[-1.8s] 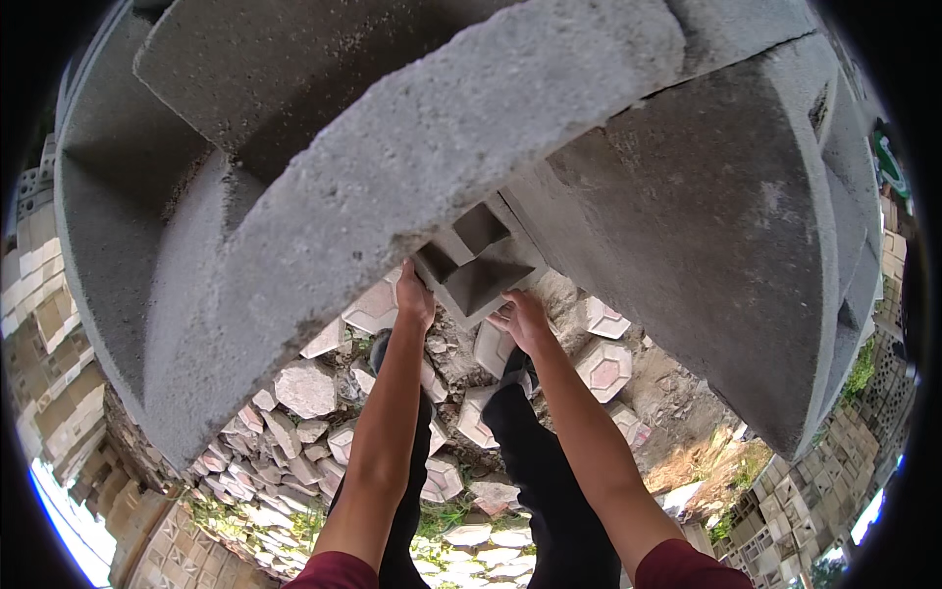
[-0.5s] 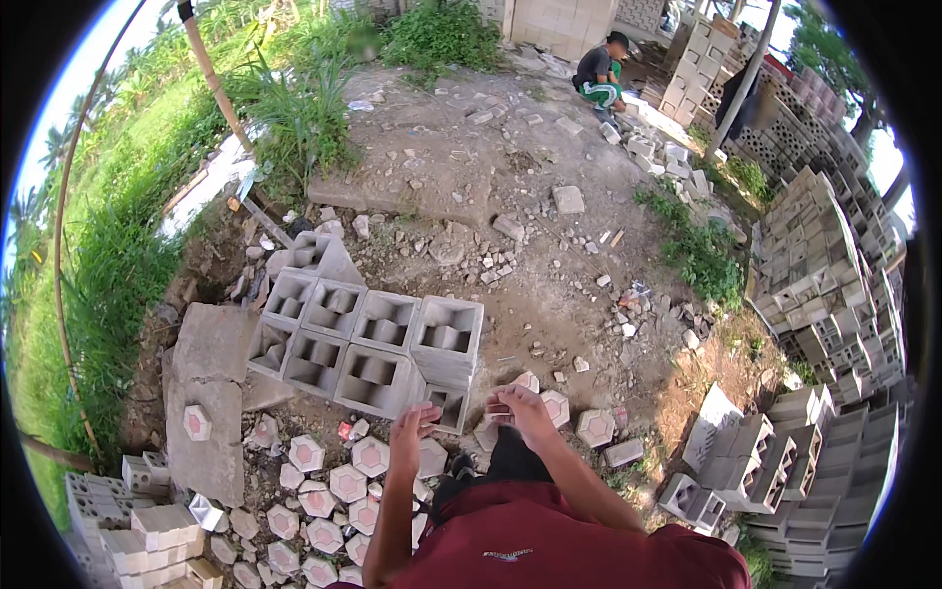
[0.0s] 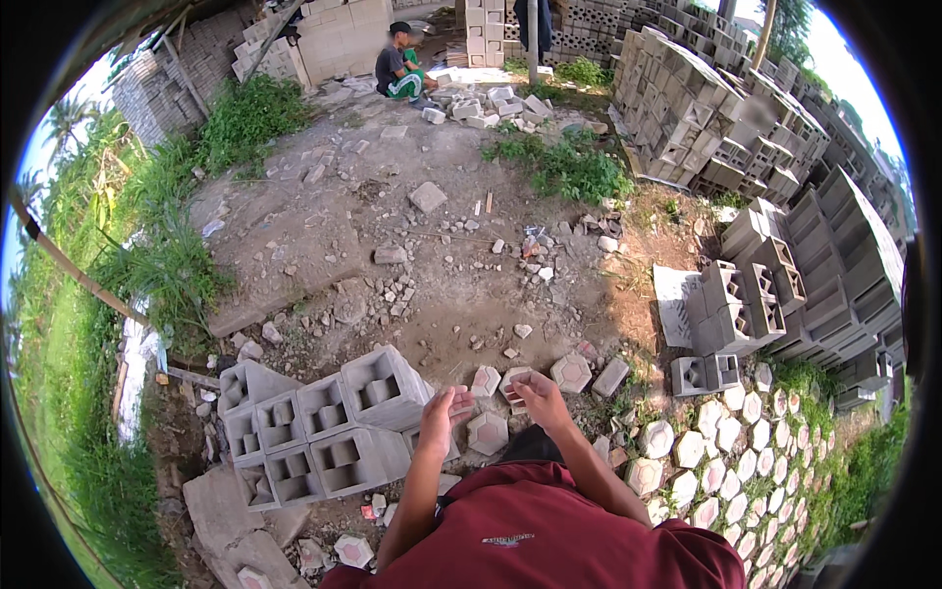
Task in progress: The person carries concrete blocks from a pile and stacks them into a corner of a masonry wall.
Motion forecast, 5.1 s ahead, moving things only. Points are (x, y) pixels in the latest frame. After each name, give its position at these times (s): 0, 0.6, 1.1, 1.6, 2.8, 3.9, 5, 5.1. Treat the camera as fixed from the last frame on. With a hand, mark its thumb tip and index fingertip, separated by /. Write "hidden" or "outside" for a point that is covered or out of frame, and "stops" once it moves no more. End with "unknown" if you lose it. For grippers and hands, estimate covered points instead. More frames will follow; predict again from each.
square gray concrete breeze block: (732, 328) (732, 328) (732, 328) (732, 328) (732, 328) (732, 331) (753, 323) (756, 327)
left hand: (449, 389)/(463, 388) (547, 304)/(557, 312) (623, 303)/(627, 316) (652, 248)/(655, 260) (752, 235)/(752, 245) (718, 312)/(716, 317) (752, 332)/(746, 347) (762, 342)/(753, 354)
right hand: (517, 383)/(511, 383) (611, 333)/(605, 332) (659, 337)/(653, 337) (699, 300)/(694, 301) (770, 268)/(766, 271) (724, 322)/(727, 323) (789, 317)/(778, 318) (790, 324)/(777, 330)

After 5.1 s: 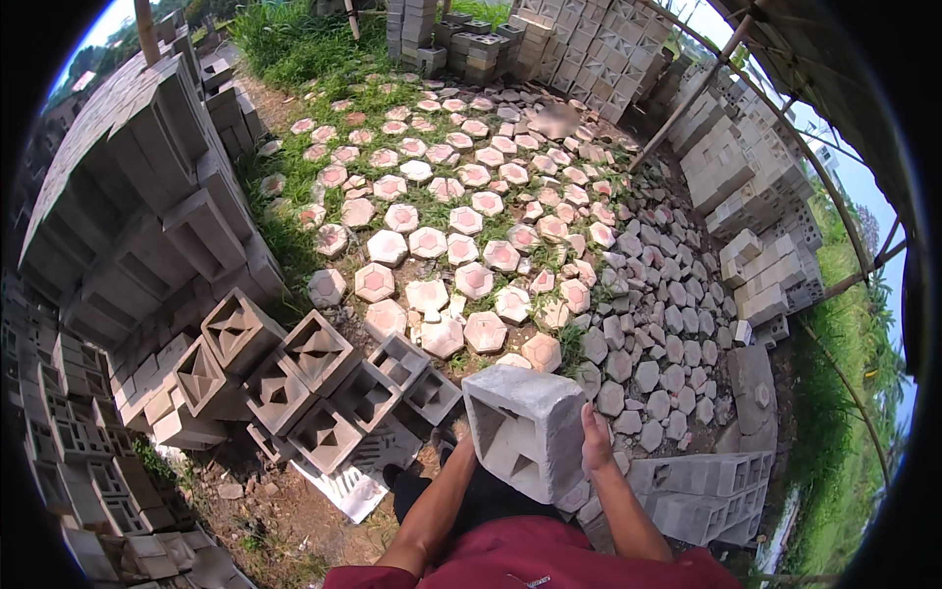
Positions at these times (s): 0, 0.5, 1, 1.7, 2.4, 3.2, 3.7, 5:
square gray concrete breeze block: (525, 431) (583, 493) (570, 516) (634, 492) (646, 564) (713, 508) (757, 472) (708, 460)
left hand: (490, 393)/(514, 394) (576, 437)/(581, 457) (574, 470)/(571, 483) (629, 451)/(627, 456) (660, 533)/(653, 547) (727, 479)/(719, 488) (768, 444)/(759, 450) (721, 459)/(712, 457)
right hand: (580, 411)/(559, 413) (654, 523)/(628, 496) (624, 566)/(604, 537) (684, 531)/(652, 514) outside/(643, 585) (724, 545)/(708, 532) (761, 491)/(754, 488) (703, 472)/(698, 471)

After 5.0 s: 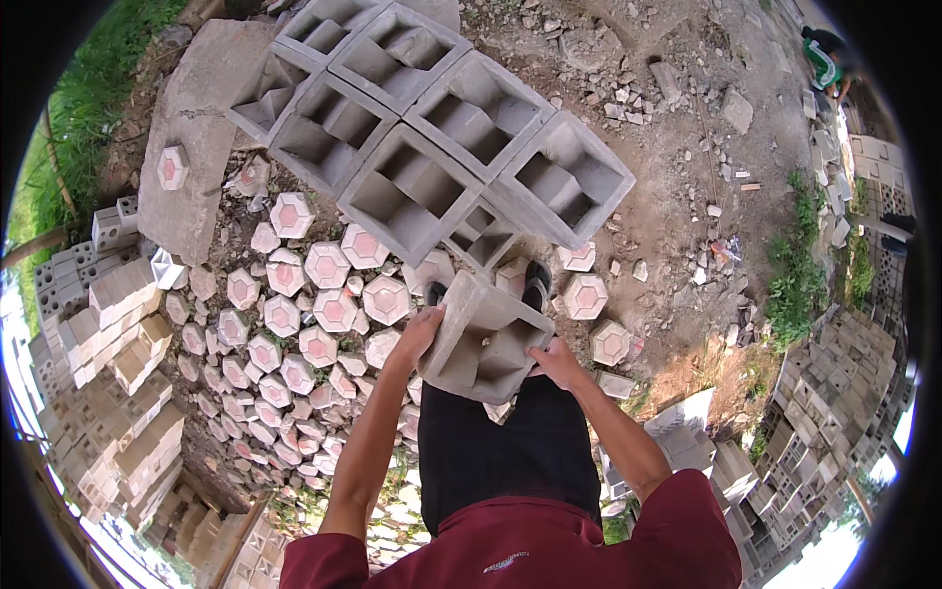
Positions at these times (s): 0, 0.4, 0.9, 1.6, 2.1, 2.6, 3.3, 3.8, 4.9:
square gray concrete breeze block: (487, 342) (496, 294) (487, 259) (508, 252) (511, 247) (493, 240) (493, 240) (493, 240) hidden
left hand: (441, 304)/(449, 309) (432, 297)/(443, 304) (432, 260)/(440, 254) (444, 249)/(453, 244) (436, 254)/(443, 245) (439, 257)/(452, 253) (398, 251)/(434, 253) (575, 303)/(587, 307) (760, 423)/(747, 428)
right hand: (527, 348)/(522, 341) (527, 305)/(526, 306) (507, 260)/(509, 255) (515, 252)/(517, 254) (506, 253)/(506, 257) (509, 248)/(505, 250) (649, 317)/(603, 299) (695, 393)/(681, 381) (712, 484)/(712, 475)

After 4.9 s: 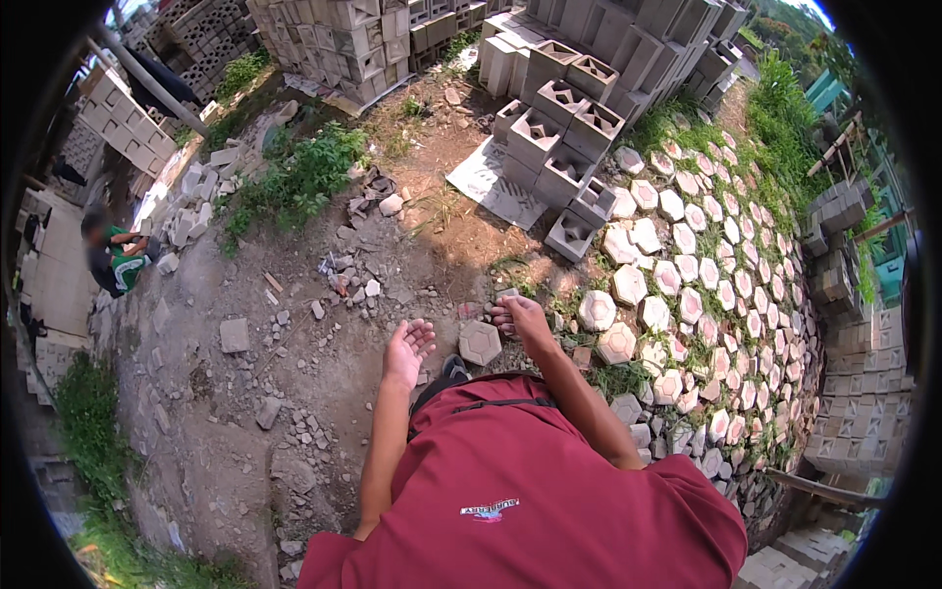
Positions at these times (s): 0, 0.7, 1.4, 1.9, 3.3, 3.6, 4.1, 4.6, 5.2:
square gray concrete breeze block: (533, 138) (533, 138) (533, 138) (537, 141) (475, 120) (439, 150) (401, 213) (426, 283) (483, 388)
left hand: (403, 322)/(421, 322) (433, 191)/(447, 199) (489, 125)/(497, 136) (504, 142)/(506, 158) (459, 140)/(444, 142) (402, 175)/(404, 158) (409, 255)/(398, 236) (485, 312)/(462, 315) (569, 403)/(525, 396)
right hand: (505, 297)/(497, 304) (512, 190)/(509, 198) (523, 130)/(528, 133) (525, 153)/(530, 144) (465, 49)/(487, 64) (421, 76)/(435, 97) (341, 170)/(351, 200) (344, 274)/(373, 291) (420, 387)/(444, 395)

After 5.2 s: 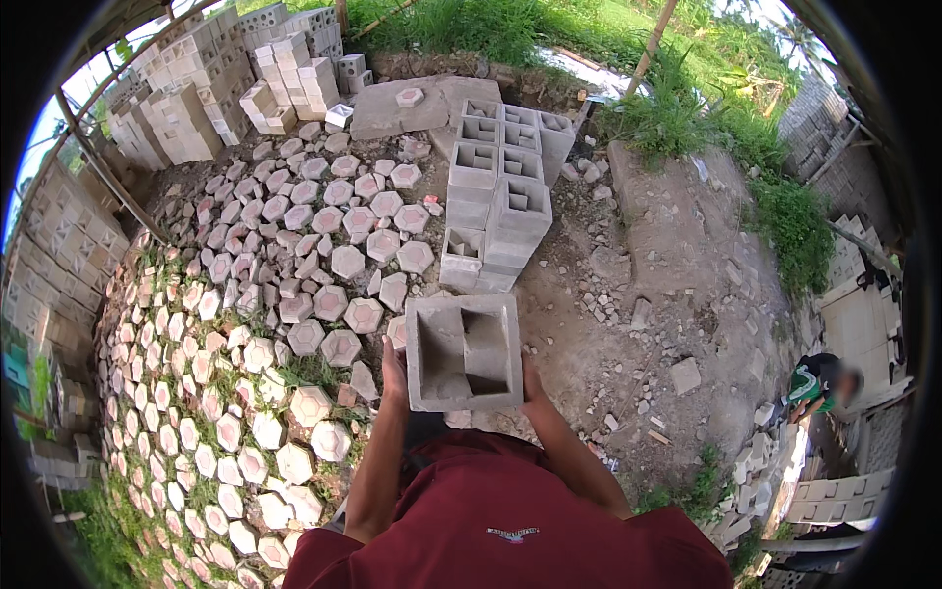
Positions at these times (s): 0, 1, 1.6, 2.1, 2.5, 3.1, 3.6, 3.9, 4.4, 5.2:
square gray concrete breeze block: (464, 352) (420, 194) (460, 142) (494, 151) (466, 167) (448, 186) (441, 223) (449, 236) (458, 242) (460, 244)
left hand: (384, 335)/(424, 345) (375, 192)/(387, 198) (430, 123)/(440, 138) (487, 126)/(489, 145) (487, 154)/(481, 172) (467, 170)/(461, 184) (421, 200)/(423, 216) (432, 220)/(442, 230) (447, 224)/(456, 232) (443, 220)/(448, 231)
right hand: (523, 347)/(499, 344) (462, 189)/(451, 205) (477, 161)/(480, 168) (494, 167)/(498, 172) (455, 168)/(457, 177) (429, 195)/(430, 203) (424, 233)/(430, 244) (434, 250)/(444, 260) (446, 256)/(456, 264) (452, 249)/(459, 260)

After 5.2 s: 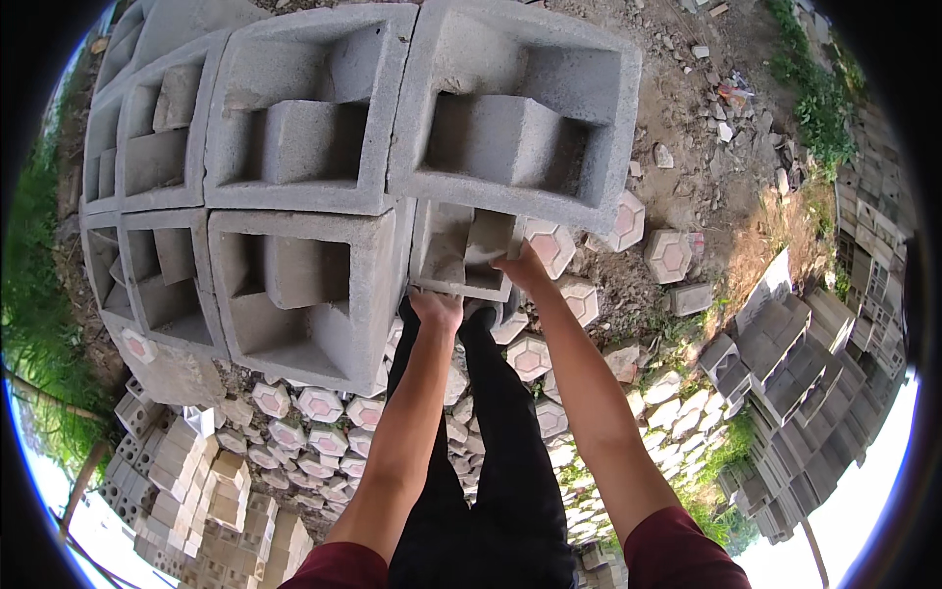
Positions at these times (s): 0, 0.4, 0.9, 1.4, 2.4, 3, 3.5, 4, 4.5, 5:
square gray concrete breeze block: (467, 250) (484, 261) (484, 261) hidden hidden hidden hidden hidden hidden hidden
square gray concrete breeze block: (718, 358) (718, 358) (718, 358) (718, 358) (718, 358) (718, 358) (718, 358) (718, 358) (709, 353) (751, 370)
left hand: (401, 285)/(417, 267) (480, 347)/(507, 337) (745, 549)/(746, 508) (729, 508)/(713, 483) (794, 427)/(780, 426) (856, 370)/(846, 373) (829, 374)/(818, 375) (751, 350)/(743, 348) (718, 331)/(710, 328) (755, 332)/(743, 333)
right hand: (478, 266)/(488, 244) (577, 383)/(579, 354) (708, 564)/(729, 551) (671, 553)/(679, 538) (747, 470)/(741, 460) (823, 431)/(817, 426) (804, 429)/(797, 425) (735, 369)/(734, 369) (708, 345)/(704, 346) (760, 371)/(747, 376)

